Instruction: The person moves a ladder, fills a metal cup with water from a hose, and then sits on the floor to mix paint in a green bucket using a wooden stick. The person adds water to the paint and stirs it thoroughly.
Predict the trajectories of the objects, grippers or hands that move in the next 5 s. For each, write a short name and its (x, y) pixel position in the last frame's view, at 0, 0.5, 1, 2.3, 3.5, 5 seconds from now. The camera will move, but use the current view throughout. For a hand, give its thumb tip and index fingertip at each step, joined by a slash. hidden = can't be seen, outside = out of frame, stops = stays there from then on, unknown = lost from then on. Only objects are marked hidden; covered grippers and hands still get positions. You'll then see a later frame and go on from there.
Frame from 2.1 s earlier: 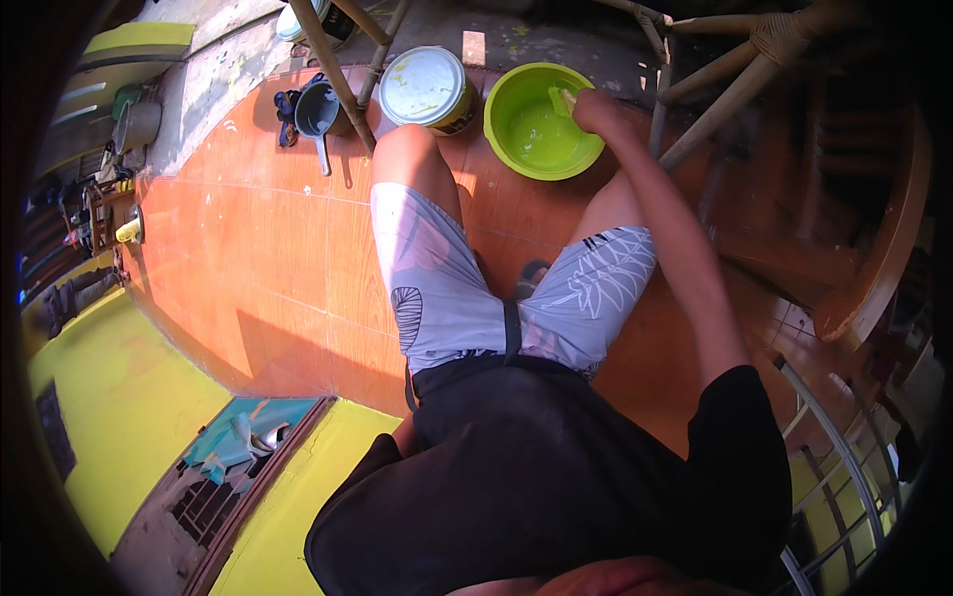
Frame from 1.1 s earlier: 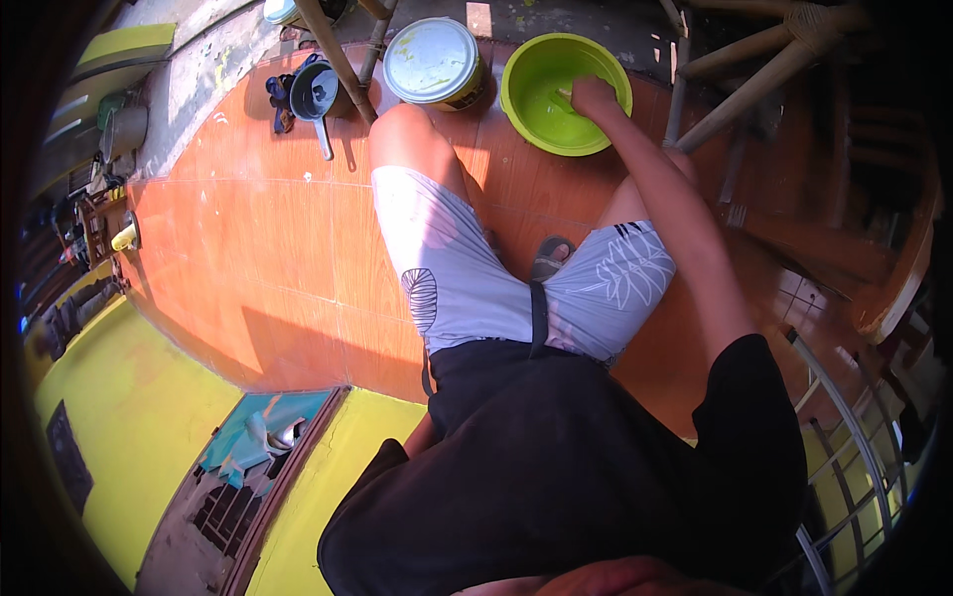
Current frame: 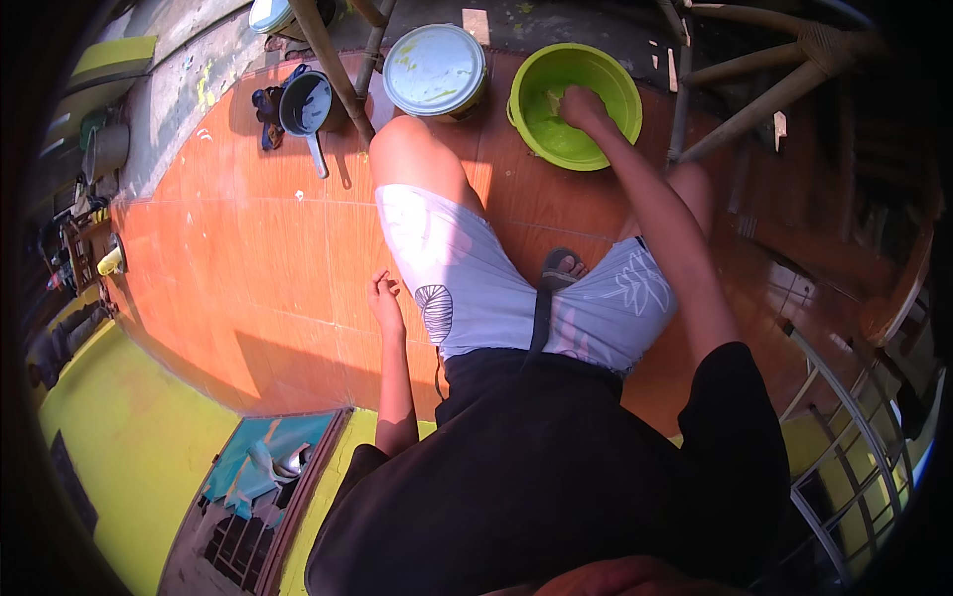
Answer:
green paint bucket: (575, 106) (575, 106) (572, 106) (553, 135) stops
wooden-handled paintbrush: (554, 101) (581, 132) (575, 124) (549, 142) (544, 124) (544, 149)
left hand: (387, 280)/(391, 271) (525, 145)/(522, 139) (528, 144)/(535, 147) (512, 174)/(523, 173) (513, 173)/(519, 182) (514, 173)/(518, 184)
right hand: (568, 105)/(570, 103) (584, 120)/(590, 121) (583, 119)/(592, 121) (557, 137)/(562, 137) (552, 125)/(555, 127) (553, 141)/(557, 144)

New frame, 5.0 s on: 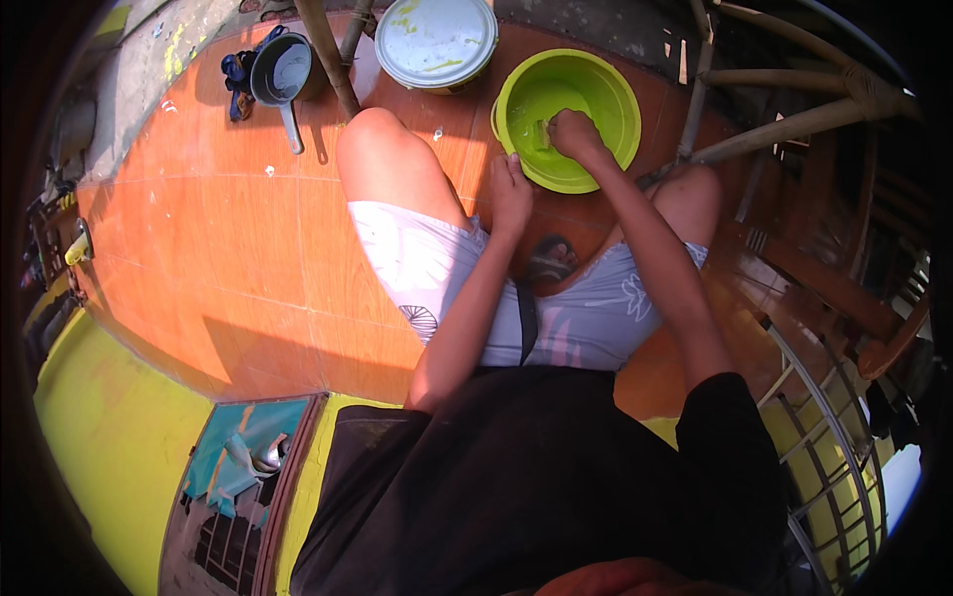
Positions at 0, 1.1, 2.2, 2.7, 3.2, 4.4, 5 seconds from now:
wooden-handled paintbrush: (545, 131) (559, 141) (575, 131) (537, 99) (570, 136) (556, 112) (575, 105)
right hand: (556, 124)/(559, 127) (567, 128)/(571, 128) (586, 125)/(589, 127) (550, 102)/(552, 102) (568, 129)/(580, 124) (563, 107)/(571, 114) (584, 117)/(589, 116)

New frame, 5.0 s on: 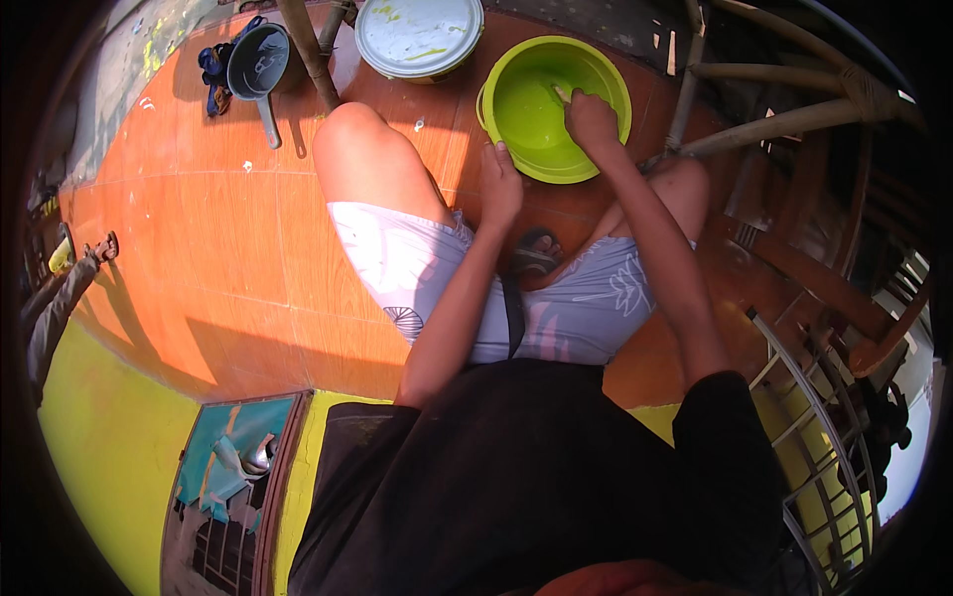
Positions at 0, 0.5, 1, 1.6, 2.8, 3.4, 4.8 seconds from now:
green paint bucket: (555, 109) (555, 108) (558, 110) (558, 109) (548, 108) (558, 107) (637, 67)
wooden-handled paintbrush: (561, 95) (555, 100) (558, 107) (556, 91) (547, 78) (563, 79) (636, 48)
left hand: (499, 143)/(511, 154) (499, 142)/(511, 146) (503, 144)/(508, 154) (500, 143)/(507, 155) (490, 141)/(492, 136) (503, 140)/(506, 133) (588, 128)/(575, 96)
right hand: (571, 108)/(575, 106) (559, 103)/(568, 108) (597, 131)/(584, 130) (562, 97)/(567, 103) (551, 91)/(554, 95) (566, 87)/(571, 86) (633, 66)/(633, 47)

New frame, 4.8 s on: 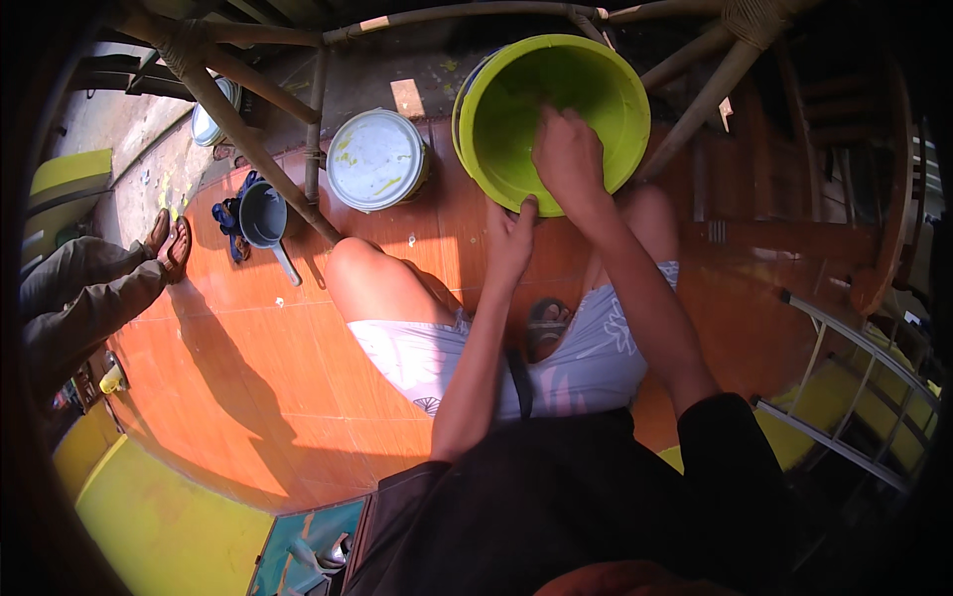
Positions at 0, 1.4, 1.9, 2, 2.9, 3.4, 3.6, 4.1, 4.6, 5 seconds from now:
green paint bucket: (552, 125) (527, 144) (517, 152) (518, 155) (513, 177) (502, 178) (511, 179) (513, 172) (513, 172) (512, 164)
wooden-handled paintbrush: (543, 109) (533, 107) (497, 150) (511, 132) (514, 151) (490, 170) (488, 152) (492, 172) (472, 146) (481, 169)
left hand: (531, 198)/(514, 173) (514, 206)/(495, 187) (509, 213)/(491, 193) (509, 214)/(491, 194) (493, 222)/(469, 195) (460, 211)/(445, 192) (460, 190)/(446, 169) (463, 169)/(448, 144) (458, 164)/(450, 138) (452, 153)/(446, 132)
right hand: (546, 127)/(542, 109) (531, 127)/(531, 129) (514, 164)/(505, 151) (521, 150)/(517, 143) (526, 163)/(529, 163) (508, 177)/(506, 173) (494, 168)/(492, 166) (508, 180)/(491, 173) (475, 157)/(475, 158) (492, 173)/(492, 173)

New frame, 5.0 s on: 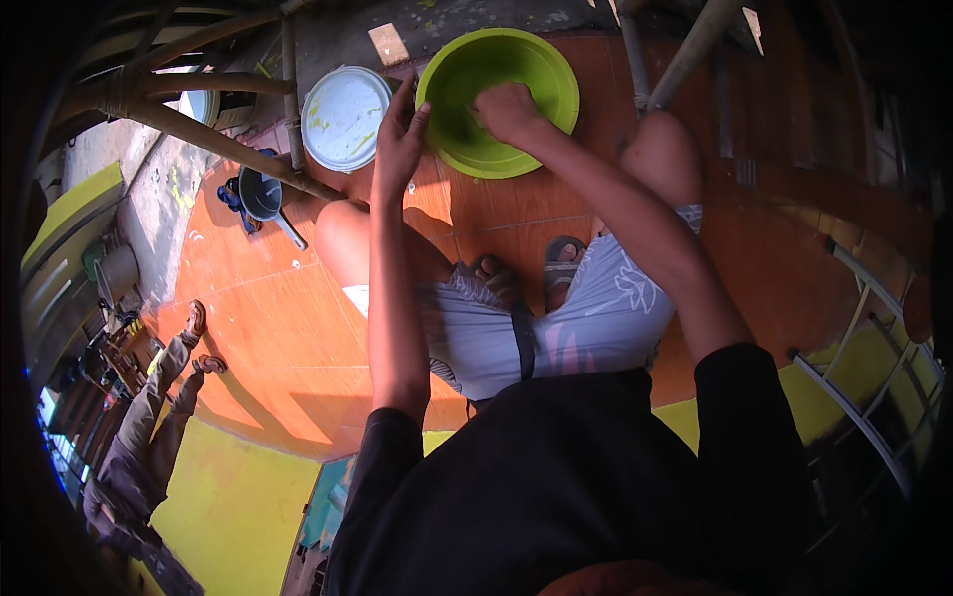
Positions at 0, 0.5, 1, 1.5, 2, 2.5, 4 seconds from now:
wooden-handled paintbrush: (474, 110) (472, 114) (477, 91) (485, 123) (480, 101) (491, 115) (524, 119)
left hand: (424, 102)/(418, 80) (426, 94)/(417, 75) (436, 110)/(423, 85) (440, 108)/(427, 67) (447, 136)/(436, 110) (430, 133)/(423, 106) (433, 126)/(425, 103)
right hand: (486, 113)/(486, 113) (485, 116)/(480, 115) (477, 100)/(477, 92) (487, 134)/(500, 131) (490, 109)/(489, 103) (504, 122)/(507, 116) (522, 104)/(526, 102)

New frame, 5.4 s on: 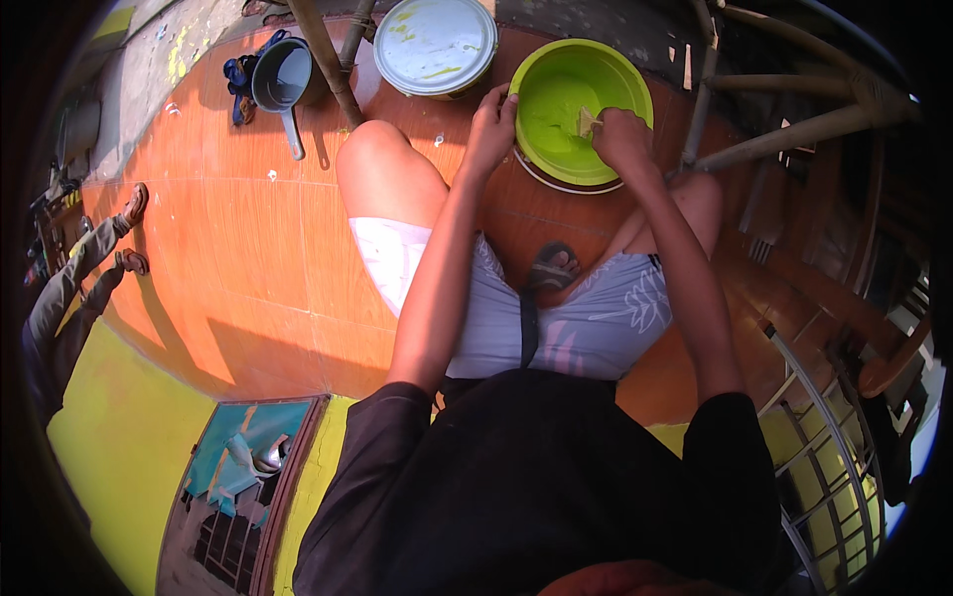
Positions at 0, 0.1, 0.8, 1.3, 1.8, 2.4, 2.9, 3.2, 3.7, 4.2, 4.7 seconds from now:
wooden-handled paintbrush: (588, 124) (588, 109) (546, 129) (583, 128) (588, 94) (572, 96) (625, 127) (607, 125) (604, 139) (609, 138) (597, 138)
gray plastic water dipper: (283, 77) (283, 77) (283, 77) (283, 77) (283, 77) (283, 77) (283, 77) (283, 77) (284, 80) (290, 102) (259, 207)
left hand: (514, 94)/(513, 81) (515, 95)/(514, 84) (513, 93)/(517, 85) (517, 94)/(517, 90) (516, 93)/(512, 89) (515, 95)/(513, 104) (323, 126)/(326, 113) (269, 147)/(260, 154) (285, 109)/(308, 110) (298, 136)/(315, 150) (266, 274)/(286, 284)
right hand: (602, 131)/(602, 126) (603, 115)/(605, 114) (556, 125)/(554, 122) (589, 116)/(592, 112) (589, 97)/(593, 98) (572, 94)/(579, 96) (648, 151)/(649, 144) (622, 145)/(625, 128) (618, 157)/(621, 148) (631, 155)/(618, 159) (618, 156)/(603, 156)

